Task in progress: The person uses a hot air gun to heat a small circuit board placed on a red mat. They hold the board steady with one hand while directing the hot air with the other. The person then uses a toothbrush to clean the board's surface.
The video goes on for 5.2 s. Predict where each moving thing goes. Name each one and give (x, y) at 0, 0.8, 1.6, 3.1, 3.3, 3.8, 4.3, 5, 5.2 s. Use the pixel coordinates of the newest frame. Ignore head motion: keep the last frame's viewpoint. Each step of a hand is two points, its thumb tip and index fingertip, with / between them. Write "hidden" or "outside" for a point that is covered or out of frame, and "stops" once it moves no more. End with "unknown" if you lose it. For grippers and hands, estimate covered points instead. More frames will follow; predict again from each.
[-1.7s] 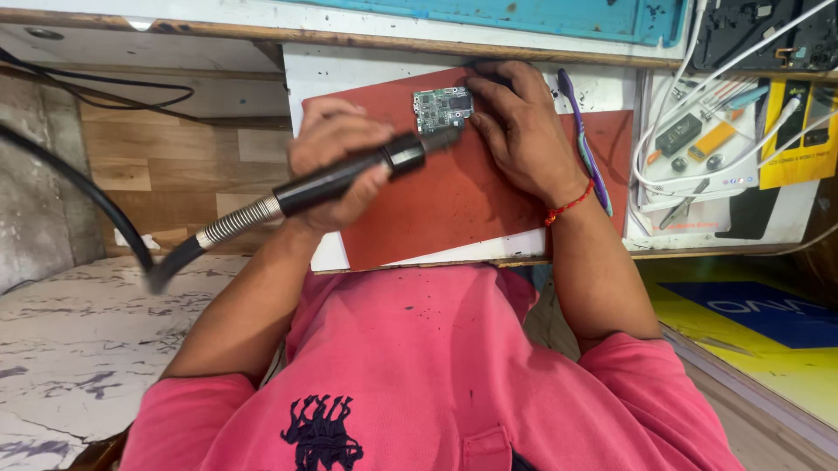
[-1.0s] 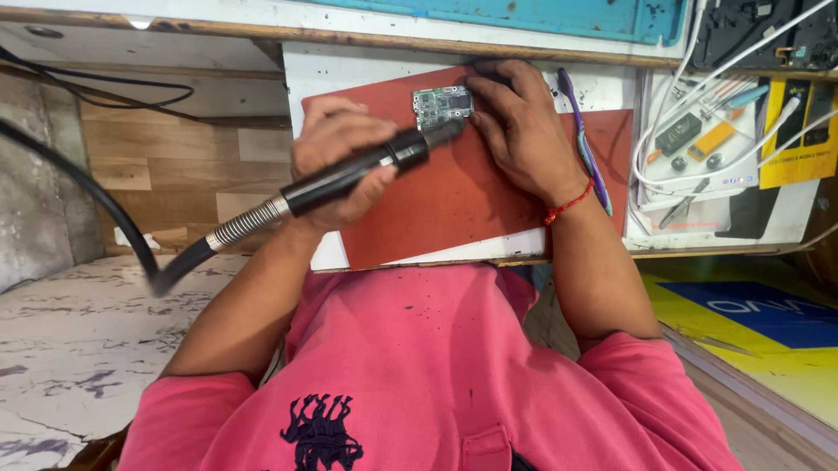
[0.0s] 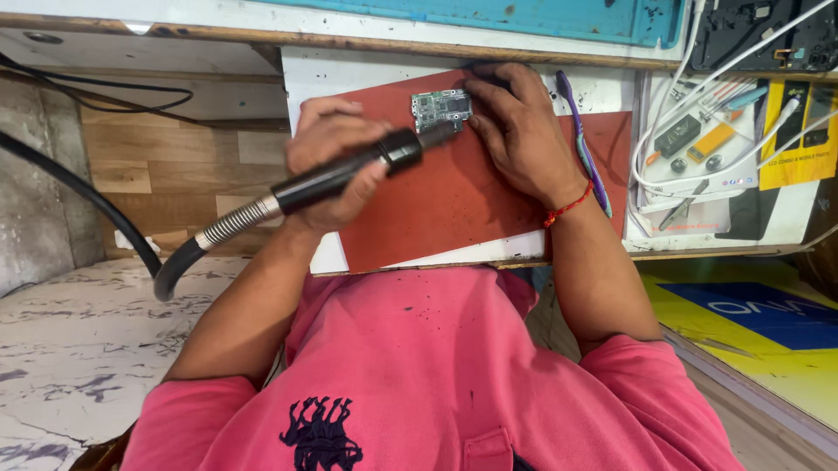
black hot air gun: (335, 175) (286, 149) (282, 146) (344, 185) (344, 180) (340, 185) (338, 189) (328, 161) (323, 165)
left hand: (386, 163)/(379, 131) (299, 142)/(320, 99) (279, 126)/(316, 109) (388, 168)/(379, 137) (392, 170)/(383, 137) (390, 176)/(381, 142) (388, 175)/(378, 144) (381, 163)/(370, 127) (377, 155)/(367, 126)

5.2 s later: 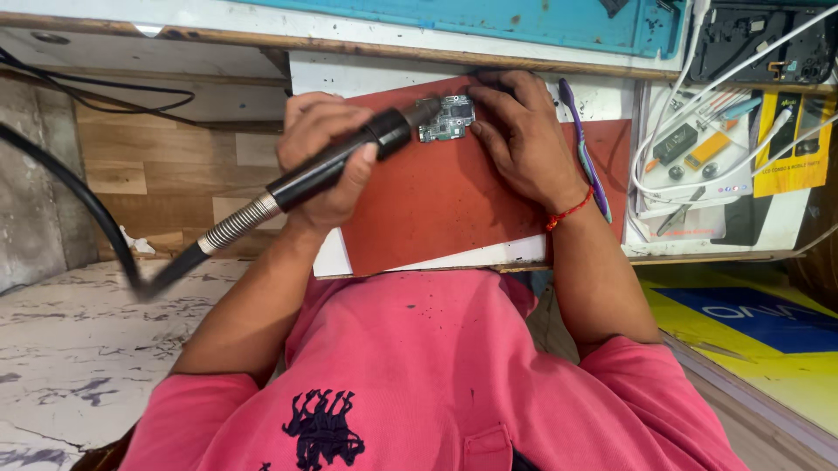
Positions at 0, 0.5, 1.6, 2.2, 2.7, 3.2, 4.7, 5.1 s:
black hot air gun: (329, 165) (340, 172) (326, 159) (337, 184) (342, 185) (330, 174) (358, 173) (357, 178)
left hand: (382, 156)/(372, 128) (387, 166)/(377, 135) (374, 156)/(362, 126) (379, 165)/(371, 136) (384, 166)/(373, 134) (378, 155)/(367, 125) (409, 174)/(393, 130) (408, 179)/(398, 140)

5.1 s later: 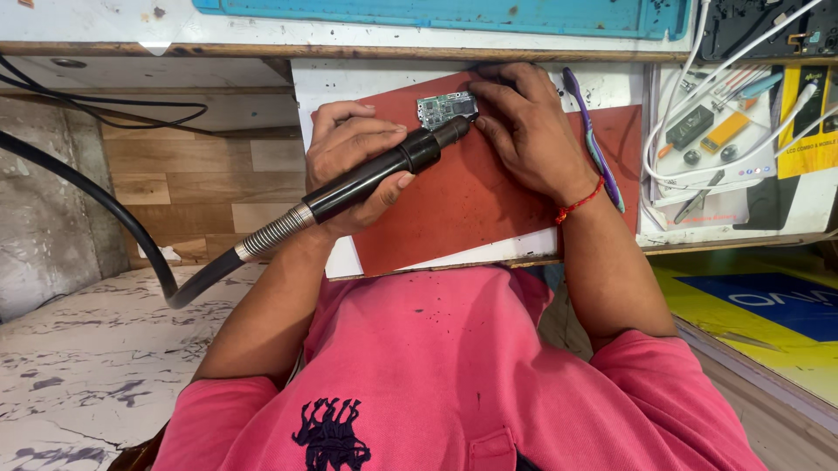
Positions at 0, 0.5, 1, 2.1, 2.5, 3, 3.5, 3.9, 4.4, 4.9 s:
black hot air gun: (361, 181) (346, 179) (338, 182) (342, 193) (342, 182) (349, 190) (343, 191) (338, 189) (342, 192) (339, 179)
left hand: (414, 179)/(402, 139) (396, 161)/(384, 134) (385, 161)/(373, 135) (387, 170)/(375, 142) (389, 164)/(375, 134) (391, 173)/(381, 140) (390, 176)/(382, 149) (388, 171)/(382, 145) (391, 172)/(380, 148) (386, 157)/(373, 127)

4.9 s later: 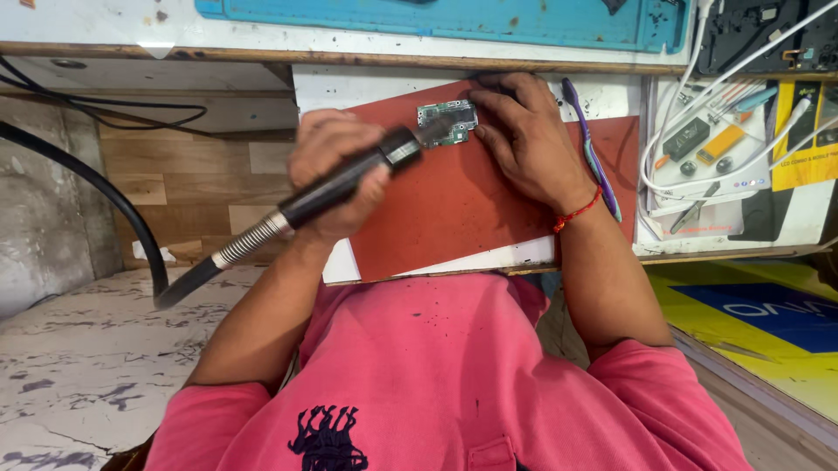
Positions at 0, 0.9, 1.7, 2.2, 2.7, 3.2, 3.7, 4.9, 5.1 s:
black hot air gun: (339, 184) (344, 187) (331, 164) (338, 170) (339, 175) (343, 188) (334, 172) (325, 210) (319, 207)
left hand: (387, 163)/(374, 133) (387, 165)/(377, 140) (379, 155)/(370, 126) (387, 164)/(380, 137) (383, 162)/(377, 137) (384, 166)/(374, 140) (387, 166)/(376, 139) (375, 185)/(359, 155) (370, 190)/(353, 158)

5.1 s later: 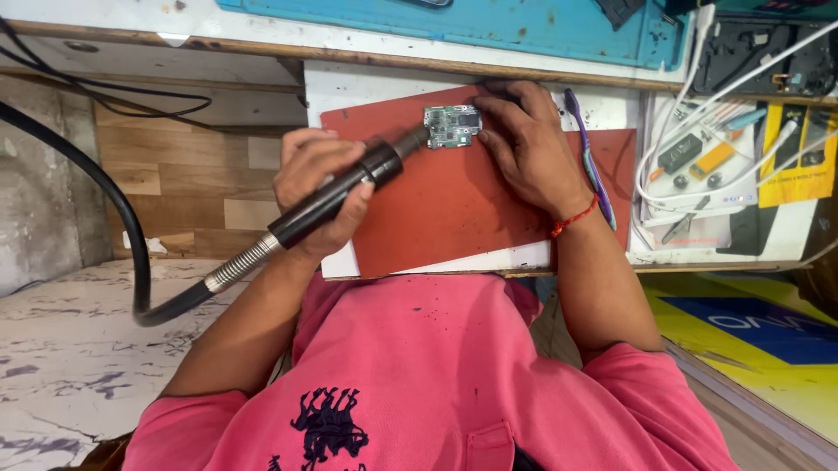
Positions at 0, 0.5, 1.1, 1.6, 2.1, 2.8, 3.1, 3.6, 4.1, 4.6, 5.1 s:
black hot air gun: (325, 203) (338, 210) (335, 181) (345, 193) (347, 195) (348, 195) (338, 180) (344, 189) stops
left hand: (375, 188)/(360, 157) (385, 195)/(373, 162) (385, 176)/(377, 144) (395, 182)/(385, 147) (394, 181)/(385, 144) (394, 183)/(384, 144) (392, 173)/(381, 141) (394, 182)/(386, 150) (396, 184)/(389, 154) stops

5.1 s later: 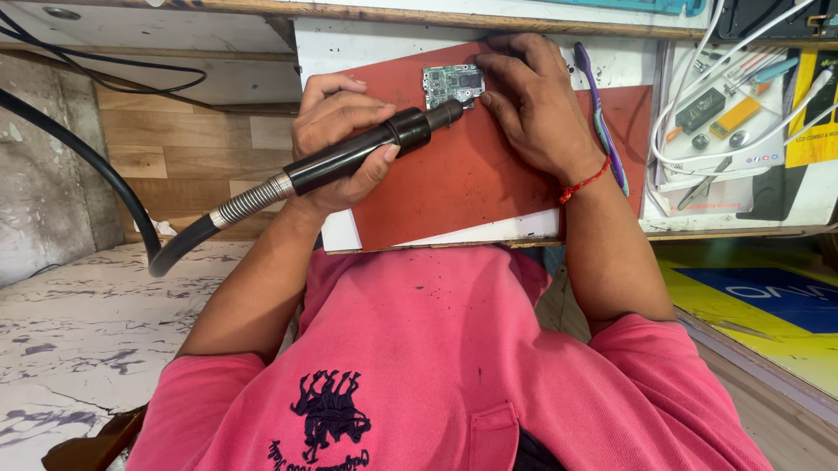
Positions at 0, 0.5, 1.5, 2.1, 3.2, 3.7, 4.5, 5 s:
black hot air gun: (344, 156) (343, 159) (349, 153) (333, 140) (331, 138) (324, 112) (333, 123) (322, 123)
left hand: (396, 150)/(391, 116) (394, 151)/(388, 120) (398, 146)/(386, 109) (388, 135)/(374, 103) (389, 131)/(375, 99) (386, 96)/(380, 69) (384, 106)/(374, 78) (381, 112)/(370, 86)

